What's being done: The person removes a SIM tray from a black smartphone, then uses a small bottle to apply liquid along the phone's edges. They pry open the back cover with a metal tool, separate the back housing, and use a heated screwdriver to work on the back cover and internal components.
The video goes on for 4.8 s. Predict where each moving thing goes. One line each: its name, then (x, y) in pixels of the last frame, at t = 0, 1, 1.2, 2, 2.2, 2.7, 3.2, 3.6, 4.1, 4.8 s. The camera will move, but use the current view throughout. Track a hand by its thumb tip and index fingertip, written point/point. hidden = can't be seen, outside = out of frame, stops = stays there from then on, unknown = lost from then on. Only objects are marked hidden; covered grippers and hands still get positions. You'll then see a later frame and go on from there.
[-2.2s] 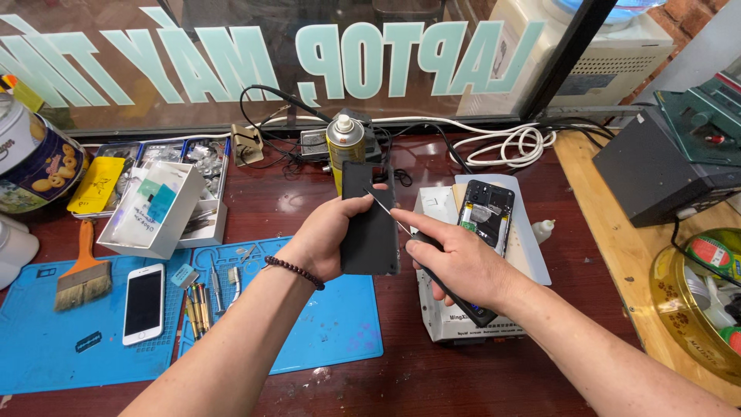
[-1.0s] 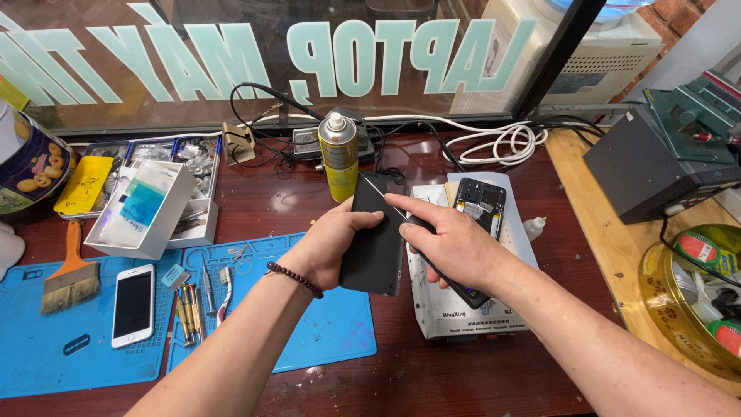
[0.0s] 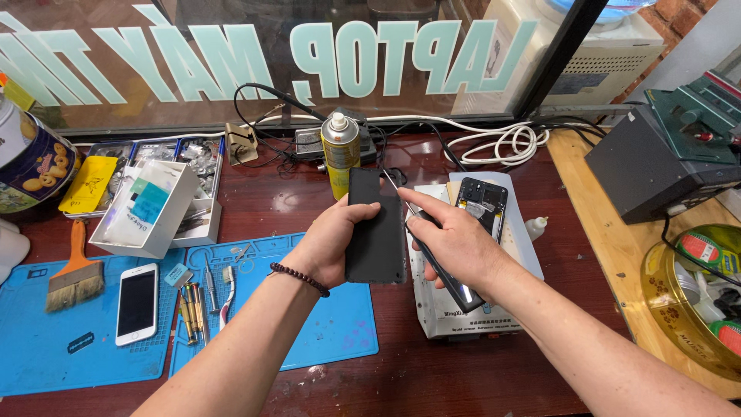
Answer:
black phone back cover: (375, 227) (311, 189) (302, 186) (326, 194) (328, 199) (326, 195) (328, 196) (333, 202) (332, 211) (341, 224)
black electric screwdriver tool: (442, 262) (393, 268) (411, 281) (441, 275) (442, 276) (438, 285) (434, 281) (436, 274) (438, 264) (428, 251)
left hand: (377, 210)/(386, 192) (343, 192)/(348, 174) (322, 190)/(326, 165) (325, 176)/(350, 177) (329, 181)/(352, 186) (327, 179)/(351, 190) (327, 180)/(356, 184) (333, 187)/(359, 192) (334, 184)/(368, 199) (314, 172)/(369, 209)
right hand: (410, 218)/(402, 191) (379, 220)/(367, 210) (377, 247)/(370, 217) (397, 252)/(383, 221) (397, 253)/(383, 224) (397, 257)/(381, 225) (392, 245)/(382, 216) (393, 236)/(384, 209) (396, 229)/(386, 203) (389, 221)/(376, 192)

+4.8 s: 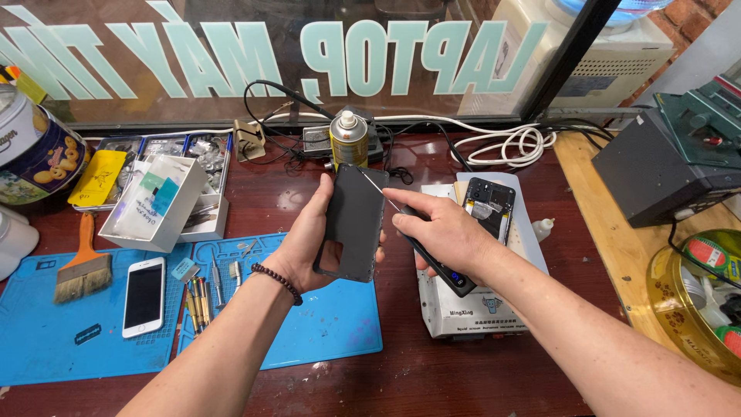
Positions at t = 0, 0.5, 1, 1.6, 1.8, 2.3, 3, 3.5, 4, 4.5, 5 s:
black phone back cover: (351, 222) (299, 281) stops
black electric screwdriver tool: (434, 251) (416, 286) (395, 297) (405, 316) (413, 321) (407, 312) (409, 301) (404, 301) (413, 304) (402, 305) (401, 314)
left hand: (322, 170)/(375, 208) (305, 277)/(301, 275) (357, 214)/(367, 214) (383, 228)/(394, 235) (389, 237)/(396, 240) (373, 227)/(376, 228) (367, 215)/(374, 213) (369, 205)/(374, 207) (372, 212)/(378, 213) (367, 210)/(371, 211) (361, 217)/(366, 215)
right hand: (397, 221)/(384, 192) (385, 249)/(382, 236) (370, 249)/(363, 252) (389, 267)/(388, 273) (392, 270)/(390, 278) (382, 264)/(380, 274) (385, 253)/(383, 262) (382, 255)/(383, 261) (388, 256)/(387, 261) (377, 261)/(382, 263) (374, 273)/(381, 271)

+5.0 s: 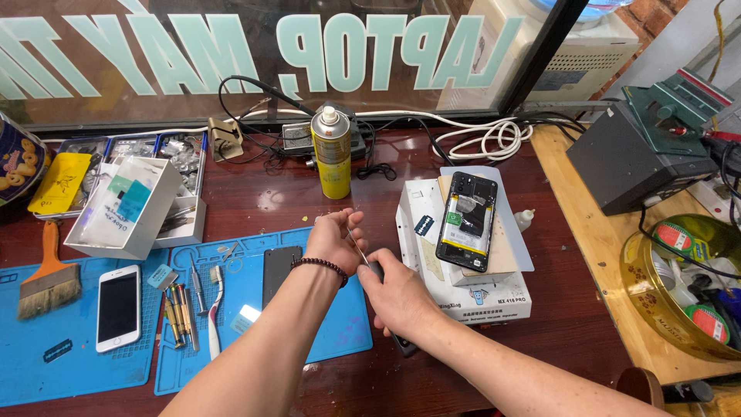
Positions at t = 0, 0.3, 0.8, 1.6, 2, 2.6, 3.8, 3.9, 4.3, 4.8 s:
black electric screwdriver tool: (388, 308) (407, 314) (461, 295) (527, 255) (523, 255) (531, 222) (527, 251) stops
opened black smartphone with exposed battery: (467, 221) (467, 221) (467, 221) (496, 219) (489, 219) (492, 217) (494, 217) (494, 218) stops
left hand: (344, 214)/(349, 211) (328, 229)/(337, 235) (332, 252)/(335, 246) (482, 223)/(435, 199) (468, 231)/(428, 205) stops
right hand: (360, 269)/(366, 267) (377, 275)/(379, 277) (441, 241)/(433, 243) (494, 229)/(477, 204) (492, 232)/(472, 207) (491, 209)/(458, 189) (489, 227)/(470, 205) (491, 229)/(471, 206) stops

